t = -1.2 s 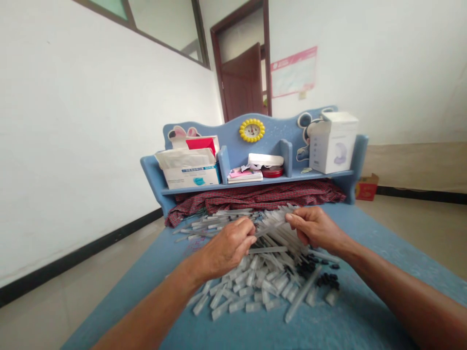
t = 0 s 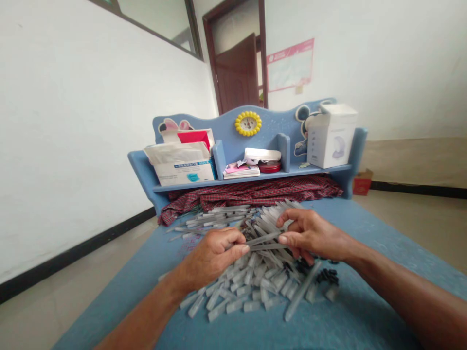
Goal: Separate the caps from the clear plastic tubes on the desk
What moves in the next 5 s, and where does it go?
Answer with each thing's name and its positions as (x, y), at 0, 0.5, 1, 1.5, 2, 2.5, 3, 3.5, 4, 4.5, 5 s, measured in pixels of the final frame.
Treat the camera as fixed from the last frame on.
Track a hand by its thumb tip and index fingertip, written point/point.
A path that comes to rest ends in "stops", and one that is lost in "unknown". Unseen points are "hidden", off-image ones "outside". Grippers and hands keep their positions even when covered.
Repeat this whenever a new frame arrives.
clear plastic pen tube: (263, 239) (263, 242) (263, 240) (264, 238) (233, 227) (244, 230) (256, 234) (266, 248) (335, 238) (310, 252) hidden
small black cap: hidden hidden hidden (286, 220) (292, 212) (312, 239) hidden hidden hidden hidden hidden
left hand: (246, 247)/(244, 256) (247, 248)/(245, 258) (248, 246)/(245, 261) (248, 244)/(244, 260) (226, 234)/(219, 241) (236, 235)/(228, 243) (246, 241)/(241, 250) (255, 255)/(248, 271) (210, 283)/(191, 307) (235, 260)/(237, 254) (203, 242)/(211, 242)
right hand: (276, 236)/(282, 236) (277, 232)/(287, 238) (278, 238)/(285, 237) (283, 226)/(287, 219) (292, 218)/(292, 217) (323, 241)/(320, 243) (302, 227)/(305, 227) (281, 252)/(293, 257) (352, 249)/(364, 263) (328, 257)/(324, 258) (332, 257)/(321, 253)

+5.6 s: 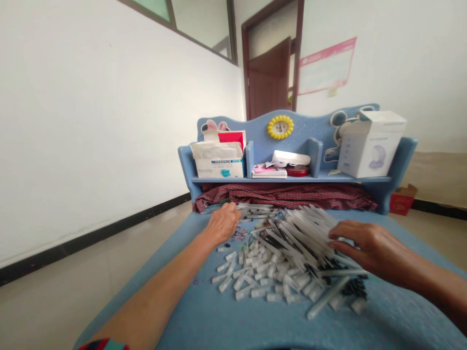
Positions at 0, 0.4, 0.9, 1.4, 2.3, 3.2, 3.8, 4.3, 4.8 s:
clear plastic pen tube: hidden (296, 245) (297, 257) (296, 257) (295, 250) (296, 251) (263, 221) (270, 222) (288, 235)
small black cap: hidden hidden hidden hidden hidden (308, 242) (325, 221) (341, 253) hidden
left hand: (237, 219)/(238, 223) (287, 257)/(288, 254) (292, 261)/(285, 267) (292, 262)/(282, 269) (291, 255)/(282, 265) (291, 255)/(284, 265) (256, 224)/(258, 227) (263, 227)/(268, 225) (277, 242)/(282, 235)
right hand: (331, 242)/(329, 246) (299, 249)/(307, 265) (304, 260)/(310, 272) (306, 256)/(313, 271) (302, 253)/(306, 260) (304, 249)/(307, 247) (327, 226)/(325, 225) (354, 256)/(346, 260) (324, 237)/(326, 240)

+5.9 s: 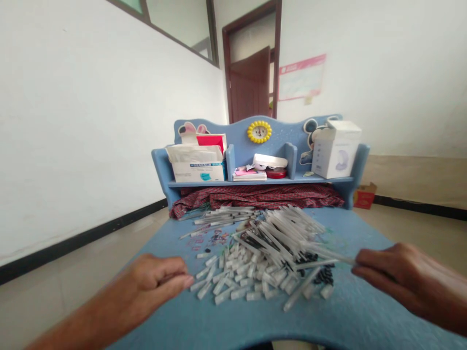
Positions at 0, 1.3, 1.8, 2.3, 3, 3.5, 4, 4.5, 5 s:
clear plastic pen tube: (332, 255) (293, 213) hidden hidden hidden hidden hidden hidden hidden
clear plastic pen tube: hidden (234, 220) (274, 222) (275, 232) (273, 229) (274, 230) (273, 231) (272, 234) (268, 234)
left hand: (200, 282)/(188, 307) (224, 224)/(223, 224) (255, 233)/(256, 239) (259, 239)/(262, 240) (258, 237)/(258, 240) (259, 237)/(259, 241) (259, 236)/(258, 245) (259, 237)/(254, 254) (255, 237)/(245, 251)
right hand: (341, 264)/(358, 280) (295, 215)/(305, 228) (294, 211)/(301, 227) (292, 227)/(300, 238) (289, 221)/(296, 232) (286, 228)/(288, 227) (285, 227)/(294, 234) (289, 229)/(294, 227) (291, 224)/(296, 219)

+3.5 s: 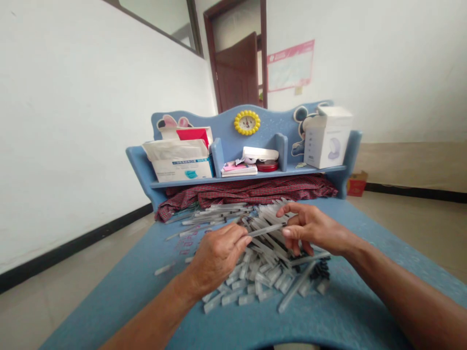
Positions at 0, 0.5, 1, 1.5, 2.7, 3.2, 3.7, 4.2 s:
clear plastic pen tube: (265, 230) (264, 231) (263, 234) (259, 235) (247, 229) (268, 244) (259, 295) (296, 244)
small black cap: hidden hidden (285, 225) (287, 217) (307, 240) hidden hidden hidden
left hand: (249, 239)/(250, 243) (249, 239)/(249, 248) (249, 239)/(245, 258) (245, 239)/(234, 256) (238, 235)/(231, 243) (254, 249)/(249, 262) (240, 313)/(228, 334) (197, 297)/(188, 317)
right hand: (278, 227)/(281, 226) (277, 227)/(287, 233) (281, 229)/(286, 225) (284, 222)/(289, 216) (322, 246)/(312, 248) (286, 240)/(290, 239) (284, 301)/(302, 310) (297, 249)/(311, 257)

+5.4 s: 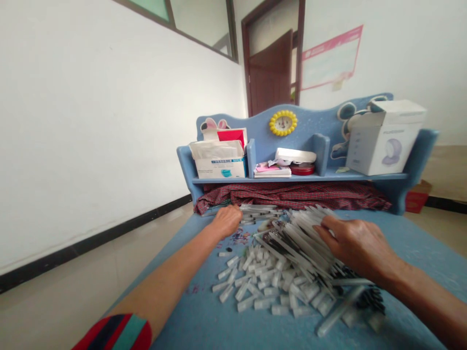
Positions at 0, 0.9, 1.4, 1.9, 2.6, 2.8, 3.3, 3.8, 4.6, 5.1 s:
clear plastic pen tube: hidden (295, 241) (295, 240) (293, 242) (294, 243) (294, 240) (273, 225) (267, 225) (297, 234) (302, 251)
small black cap: hidden hidden hidden hidden hidden (314, 232) (332, 207) (322, 224) hidden hidden
left hand: (243, 223)/(241, 215) (283, 249)/(284, 250) (280, 250)/(282, 252) (280, 251)/(284, 250) (281, 250)/(285, 251) (281, 250)/(285, 251) (264, 233)/(264, 240) (258, 230)/(260, 234) (275, 240)/(271, 249) (288, 252)/(281, 266)
right hand: (318, 227)/(330, 236) (308, 240)/(315, 249) (305, 242)/(308, 239) (303, 240)/(313, 248) (305, 237)/(317, 249) (309, 240)/(313, 236) (325, 214)/(331, 210) (322, 230)/(321, 232) (318, 218)/(321, 221) (313, 238)/(309, 237)

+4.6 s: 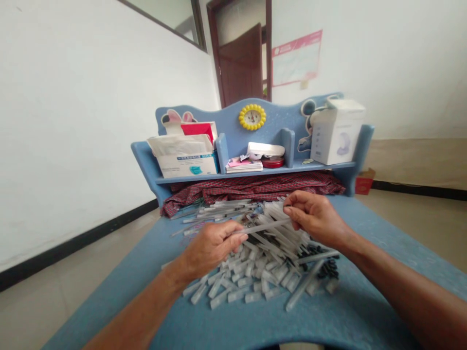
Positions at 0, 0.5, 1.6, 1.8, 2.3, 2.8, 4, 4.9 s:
clear plastic pen tube: (266, 227) (269, 242) (269, 214) (267, 219) hidden hidden hidden hidden
left hand: (244, 235)/(242, 245) (256, 245)/(251, 260) (238, 246)/(230, 252) (238, 244)/(232, 247) (210, 225)/(209, 226) (215, 231)/(217, 230) (253, 251)/(257, 252) (254, 249)/(258, 248)
right hand: (283, 209)/(286, 211) (278, 228)/(277, 228) (278, 219)/(278, 222) (274, 221)/(275, 225) (329, 234)/(321, 240) (324, 240)/(322, 246) (273, 235)/(288, 250) (272, 238)/(276, 239)

